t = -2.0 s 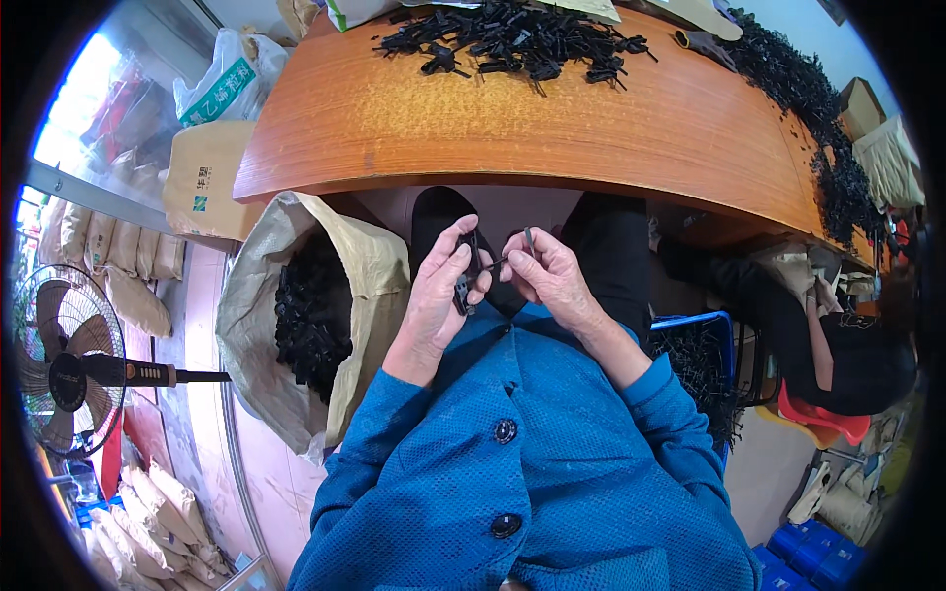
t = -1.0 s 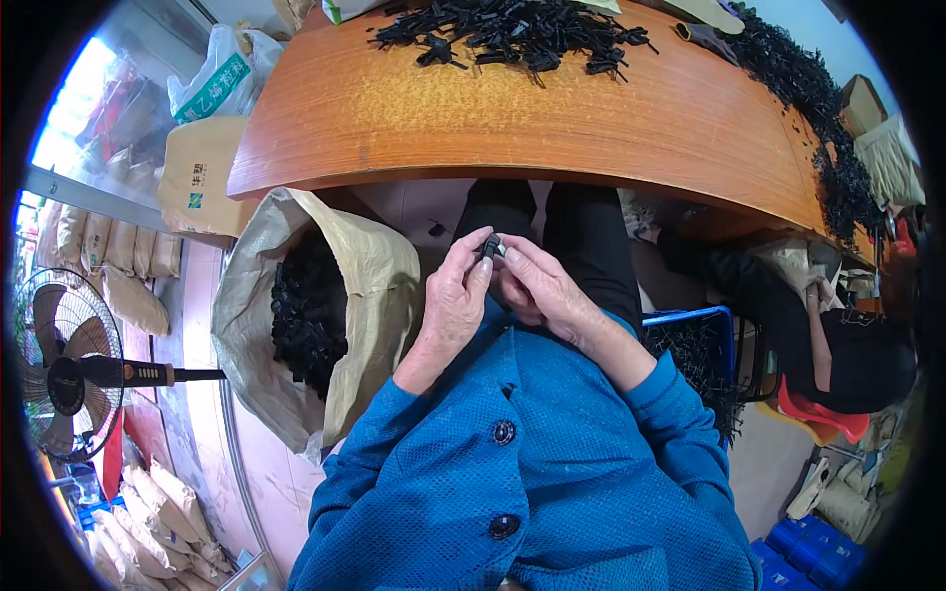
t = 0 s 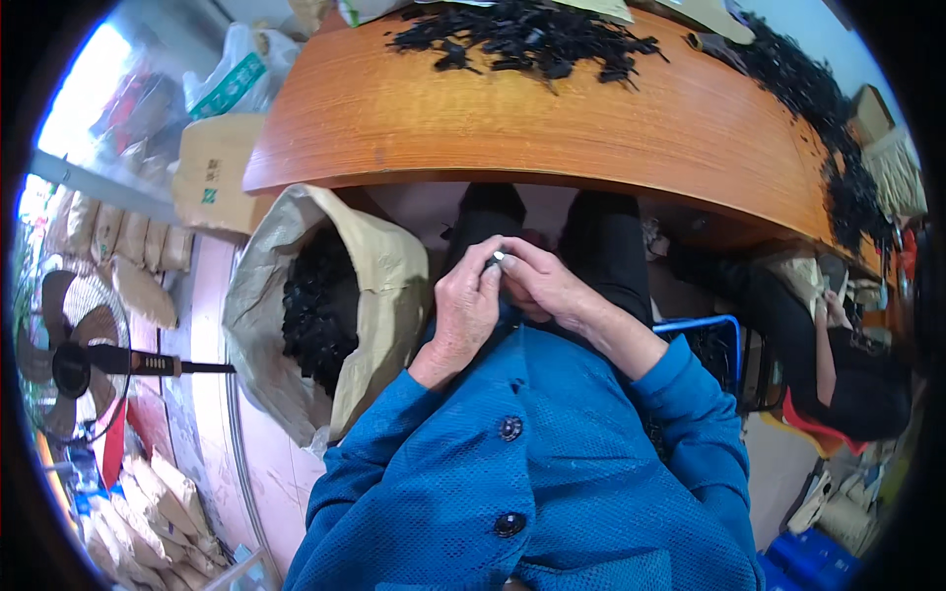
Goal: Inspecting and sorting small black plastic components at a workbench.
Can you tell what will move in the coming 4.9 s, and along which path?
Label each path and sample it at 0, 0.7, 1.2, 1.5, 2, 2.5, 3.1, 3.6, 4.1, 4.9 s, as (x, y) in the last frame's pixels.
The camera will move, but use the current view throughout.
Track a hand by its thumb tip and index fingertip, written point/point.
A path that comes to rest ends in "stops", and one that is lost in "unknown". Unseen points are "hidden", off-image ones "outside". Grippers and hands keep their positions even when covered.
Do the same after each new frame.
small metal blade tool: (498, 257) (629, 183) (638, 168) (605, 161) (597, 142) (554, 142) (504, 144) hidden hidden hidden
left hand: (496, 266)/(502, 241) (390, 282)/(380, 244) (414, 282)/(406, 246) (521, 296)/(522, 284) (553, 338)/(546, 332) (548, 348)/(542, 348) (533, 318)/(531, 315) (529, 279)/(531, 268) (528, 236)/(539, 220) (538, 274)/(538, 258)
right hand: (506, 256)/(488, 249) (631, 188)/(611, 193) (632, 173)/(617, 177) (600, 166)/(587, 168) (600, 148)/(601, 143) (551, 137)/(557, 136) (517, 146)/(519, 139) (517, 151)/(510, 139) (504, 162)/(501, 158) (507, 129)/(503, 126)

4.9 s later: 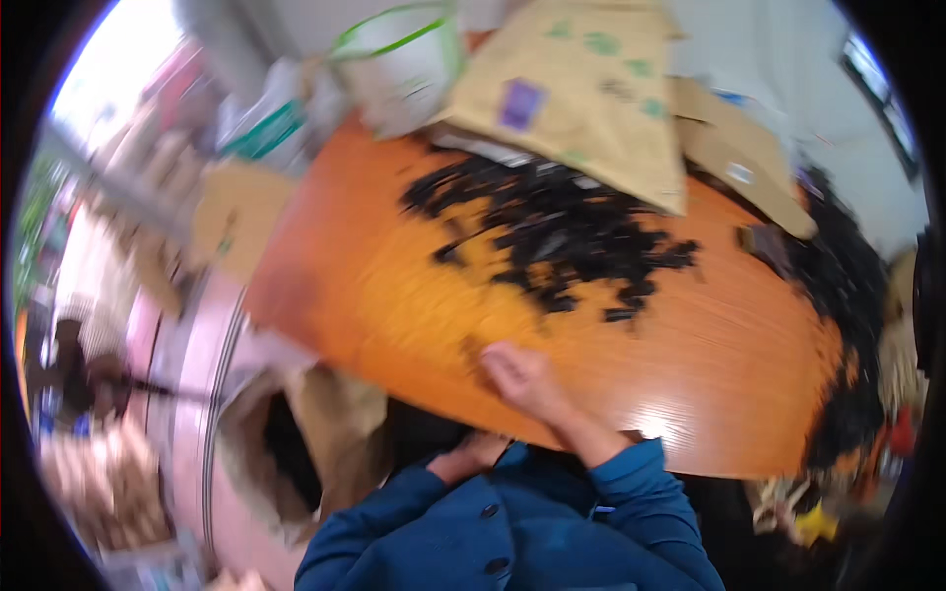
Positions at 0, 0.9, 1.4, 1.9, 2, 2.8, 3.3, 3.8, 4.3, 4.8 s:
pile of black plastic parts: (550, 222) (550, 222) (550, 222) (550, 222) (550, 222) (550, 222) (550, 222) (535, 237) (537, 245) (539, 248)
left hand: (484, 451)/(488, 435) (559, 416)/(569, 401) (595, 423)/(606, 413) (622, 422)/(634, 413) (624, 422)/(636, 413) (501, 432)/(507, 422) (450, 294)/(458, 275) (408, 187)/(391, 171) (413, 186)/(404, 177) (463, 155)/(452, 146)
right hand: (466, 369)/(463, 361) (482, 342)/(485, 339) (476, 348)/(487, 347) (474, 343)/(486, 341) (472, 342)/(483, 341) (477, 345)/(482, 347) (639, 274)/(638, 262) (670, 233)/(674, 229) (664, 237)/(665, 236) (662, 241)/(664, 242)

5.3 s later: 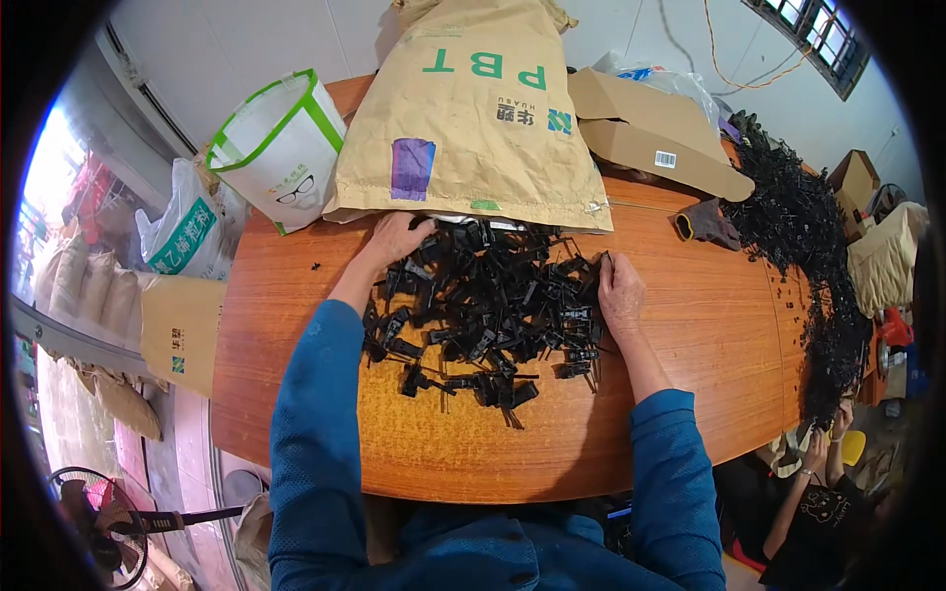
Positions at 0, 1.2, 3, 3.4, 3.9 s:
small metal blade tool: hidden (602, 256) (620, 263) (620, 267) (619, 272)
pile of black plastic parts: (488, 303) (489, 311) (501, 337) stops
brown paper PBT sack: (473, 115) (473, 115) (494, 104) (503, 96) (493, 99)
left hand: (430, 222)/(418, 207) (451, 210)/(445, 196) (483, 225)/(496, 190) (472, 159)/(471, 133) (503, 118)/(497, 88)

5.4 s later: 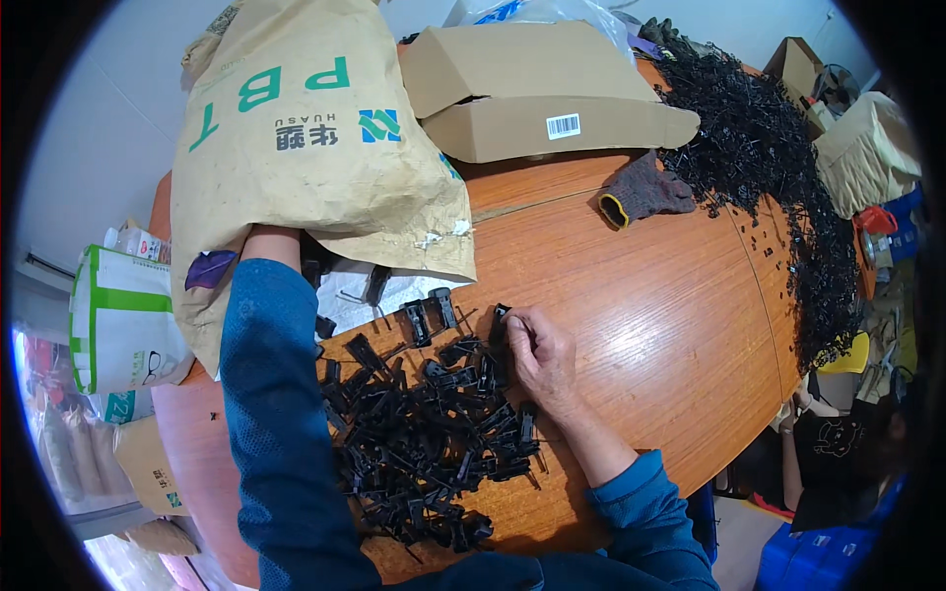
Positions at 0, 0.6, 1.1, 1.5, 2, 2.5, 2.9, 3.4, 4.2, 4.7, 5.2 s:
small metal blade tool: hidden hidden (522, 305) (523, 306) (525, 307) (527, 308) hidden hidden hidden hidden (532, 280)
pile of black plastic parts: (426, 436) (426, 436) (390, 427) (424, 432) (424, 432) (407, 440) (403, 429) (403, 429) (403, 429) (404, 435) (408, 480)
left hand: (267, 150)/(295, 137) (246, 204)/(276, 186) (294, 297)/(287, 265) (267, 230)/(287, 204) (273, 228)/(293, 204) (230, 228)/(257, 202) (204, 256)/(223, 238) (202, 251)/(216, 233) (197, 261)/(211, 237) (295, 289)/(284, 253) (373, 454)/(356, 422)
right hand: (516, 319)/(514, 318) (512, 310)/(514, 311) (512, 306)/(515, 310) (516, 314)/(516, 314) (514, 317)/(516, 315) (515, 310)/(515, 307) (520, 318)/(519, 316) (521, 313)/(519, 312) (518, 314)/(518, 311) (513, 296)/(515, 297) (522, 278)/(520, 280)

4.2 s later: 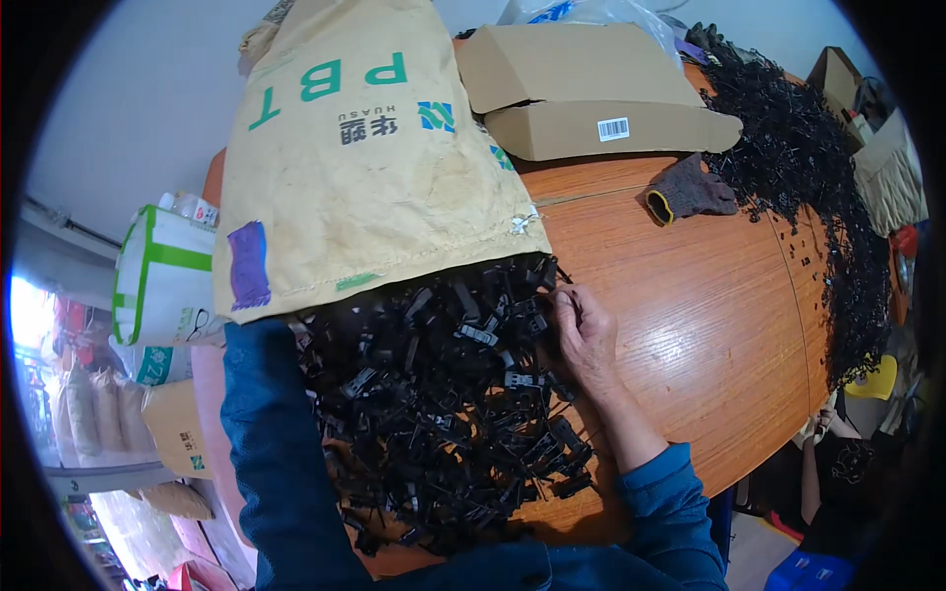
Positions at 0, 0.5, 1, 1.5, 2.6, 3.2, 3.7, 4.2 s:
small metal blade tool: hidden hidden (575, 265) (598, 443) hidden hidden (431, 527) hidden
pile of black plastic parts: (440, 406) (439, 406) (438, 436) (427, 441) (414, 409) stops
small black plastic part: hidden hidden hidden hidden hidden (377, 499) (356, 504) (410, 564)
left hand: (247, 229)/(262, 208) (346, 258)/(336, 224) (408, 421)/(397, 386) (532, 566)/(538, 549) (412, 552)/(390, 559) (386, 500)/(364, 494) (366, 509)/(346, 494) (419, 556)/(398, 547)
right hand: (560, 297)/(560, 295) (555, 279)/(558, 281) (565, 262)/(564, 265) (610, 441)/(610, 435) (591, 454)/(592, 453) (446, 507)/(450, 510) (442, 528)/(437, 528) (426, 586)/(423, 584)

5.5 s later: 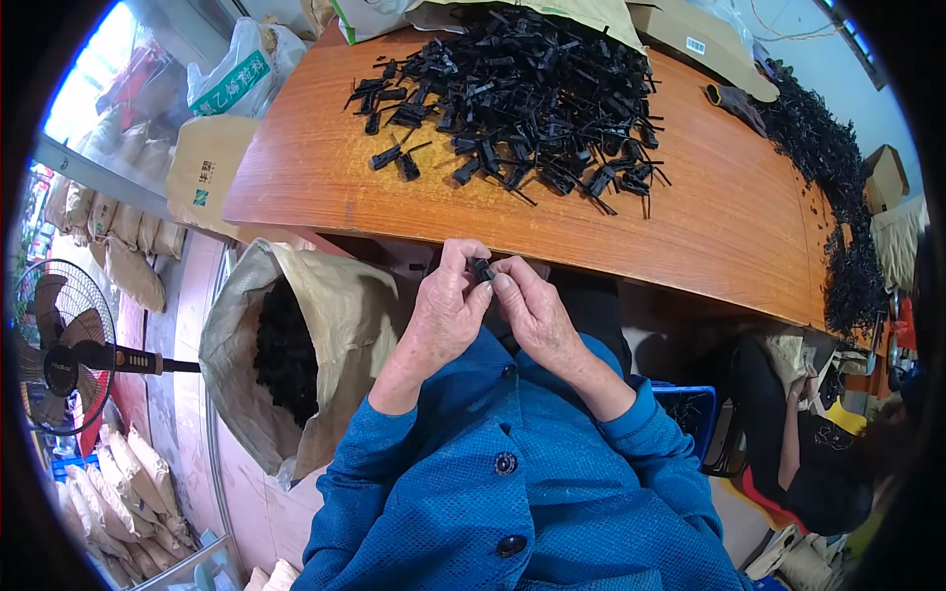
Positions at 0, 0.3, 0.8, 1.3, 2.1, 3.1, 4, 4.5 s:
small metal blade tool: (492, 269) (508, 268) (536, 266) (527, 268) (496, 281) (536, 172) (512, 255) (505, 263)
small black plastic part: (477, 269) (481, 272) (469, 267) (502, 290) (490, 277) (463, 317) hidden hidden
small black plastic part: (516, 176) (516, 176) (516, 176) (516, 176) (516, 176) (514, 173) (483, 249) (492, 262)
left hand: (485, 285)/(479, 256) (481, 277)/(479, 256) (464, 264)/(472, 229) (501, 302)/(512, 267) (489, 291)/(494, 249) (462, 270)/(472, 282) (504, 263)/(490, 229) (498, 274)/(497, 245)
right hand: (497, 277)/(490, 279) (494, 276)/(485, 276) (512, 273)/(500, 265) (502, 290)/(499, 284) (504, 283)/(483, 268) (535, 186)/(543, 186) (521, 261)/(517, 261) (508, 271)/(504, 273)

